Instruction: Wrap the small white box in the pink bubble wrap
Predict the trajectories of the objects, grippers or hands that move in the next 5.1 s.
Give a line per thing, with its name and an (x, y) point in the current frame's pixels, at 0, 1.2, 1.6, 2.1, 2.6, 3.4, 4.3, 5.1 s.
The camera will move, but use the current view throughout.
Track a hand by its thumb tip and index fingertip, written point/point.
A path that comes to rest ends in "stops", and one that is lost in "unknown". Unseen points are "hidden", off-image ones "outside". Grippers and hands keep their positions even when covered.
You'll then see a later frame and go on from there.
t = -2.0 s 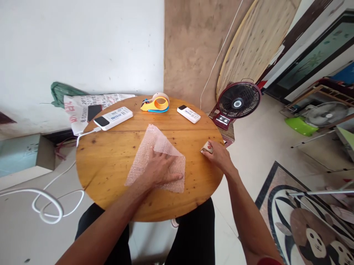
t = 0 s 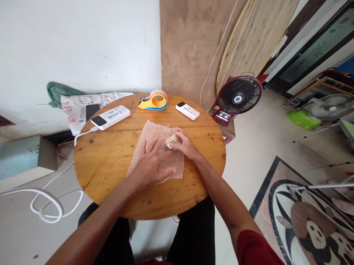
small white box with red logo: (172, 142) (161, 153) (161, 154) (161, 154) (161, 154) (162, 153) (162, 156) (162, 157)
left hand: (173, 170)/(172, 154) (166, 177)/(155, 147) (165, 177)/(155, 147) (140, 188)/(148, 182) (145, 172)/(148, 172) (157, 152)/(155, 148) (163, 152)/(158, 152) (162, 153)/(159, 151)
right hand: (169, 145)/(171, 139) (161, 165)/(161, 149) (161, 165)/(161, 149) (163, 165)/(161, 149) (163, 163)/(162, 150) (170, 154)/(170, 155) (170, 154)/(175, 157) (171, 154)/(168, 150)

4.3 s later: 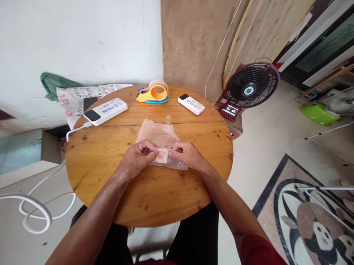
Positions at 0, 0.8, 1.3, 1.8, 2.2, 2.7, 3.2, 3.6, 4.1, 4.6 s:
pink bubble wrap sheet: (160, 146) (160, 148) (158, 148) (156, 148) (157, 148) (157, 147) (162, 146) (167, 146) (171, 149) (171, 149)
left hand: (161, 152)/(157, 152) (160, 154)/(158, 151) (161, 153)/(158, 150) (143, 151)/(141, 151) (139, 154)/(128, 153) (145, 154)/(137, 161) (159, 153)/(153, 154) (161, 157)/(161, 159) (162, 163)/(168, 161) (162, 165)/(168, 162)
right hand: (170, 154)/(176, 157) (172, 154)/(168, 149) (166, 155)/(161, 150) (163, 159)/(161, 156) (162, 159)/(160, 155) (163, 159)/(155, 156) (163, 159)/(155, 154) (164, 159)/(159, 142) (164, 162)/(161, 143) (169, 162)/(164, 141)

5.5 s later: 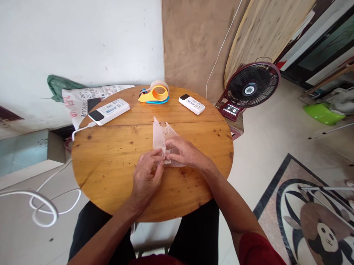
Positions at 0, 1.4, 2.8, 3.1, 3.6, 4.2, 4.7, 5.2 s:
left hand: (162, 161)/(165, 161) (163, 164)/(173, 159) (162, 169)/(170, 162) (160, 157)/(163, 156) (164, 156)/(164, 159) (165, 157)/(163, 158) (164, 155)/(163, 156) (164, 155)/(173, 149)
right hand: (166, 156)/(165, 149) (179, 154)/(182, 154) (170, 151)/(171, 133) (167, 163)/(168, 136) (177, 149)/(177, 139) (176, 132)/(178, 138) (171, 130)/(170, 132) (168, 136)/(171, 133)

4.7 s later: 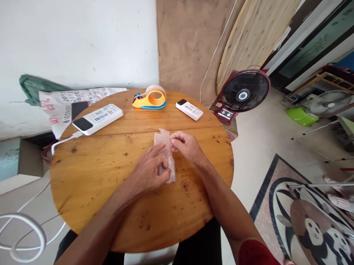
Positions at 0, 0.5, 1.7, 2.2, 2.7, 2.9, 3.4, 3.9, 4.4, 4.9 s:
small white box with red logo: (166, 173) (167, 172) (167, 173) (167, 173) (165, 177) (164, 178) (163, 180) (163, 180) (163, 163) (163, 163)
pink bubble wrap sheet: (164, 155) (165, 156) (164, 154) (165, 161) (166, 175) (164, 178) (163, 180) (163, 180) (163, 162) (164, 161)
left hand: (165, 169)/(164, 170) (165, 169)/(174, 162) (165, 171)/(171, 163) (164, 171)/(168, 163) (161, 172)/(161, 158) (158, 176)/(161, 165) (152, 183)/(158, 169) (152, 182)/(162, 168) (163, 165)/(163, 160) (166, 167)/(166, 151)
right hand: (171, 141)/(170, 142) (167, 145)/(169, 142) (165, 140)/(168, 140) (168, 157)/(172, 154) (172, 177)/(170, 179) (173, 181)/(168, 183) (170, 186)/(167, 185) (172, 184)/(166, 185) (166, 162)/(165, 156) (167, 154)/(166, 152)

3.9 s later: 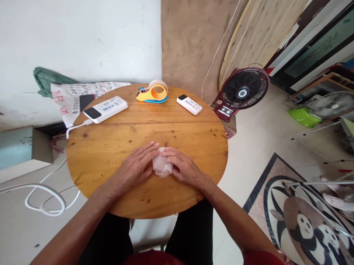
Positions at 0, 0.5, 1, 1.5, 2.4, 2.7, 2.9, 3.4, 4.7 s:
small white box with red logo: (162, 162) (163, 149) (163, 148) (163, 152) (160, 149) (161, 147) (160, 148) (158, 149) (153, 147)
pink bubble wrap sheet: (162, 162) (163, 147) (164, 146) (164, 150) (161, 147) (161, 145) (160, 146) (158, 148) (153, 147)
left hand: (153, 164)/(161, 153) (162, 149)/(163, 147) (165, 151)/(166, 139) (163, 154)/(166, 142) (161, 149)/(162, 140) (161, 149)/(161, 139) (161, 149)/(160, 139) (159, 146)/(159, 140) (151, 137)/(153, 139)
right hand: (170, 166)/(165, 166) (166, 147)/(164, 143) (166, 141)/(165, 139) (170, 137)/(164, 137) (174, 140)/(170, 129) (170, 137)/(165, 136) (164, 139)/(163, 138) (162, 141)/(157, 141) (156, 157)/(151, 147)

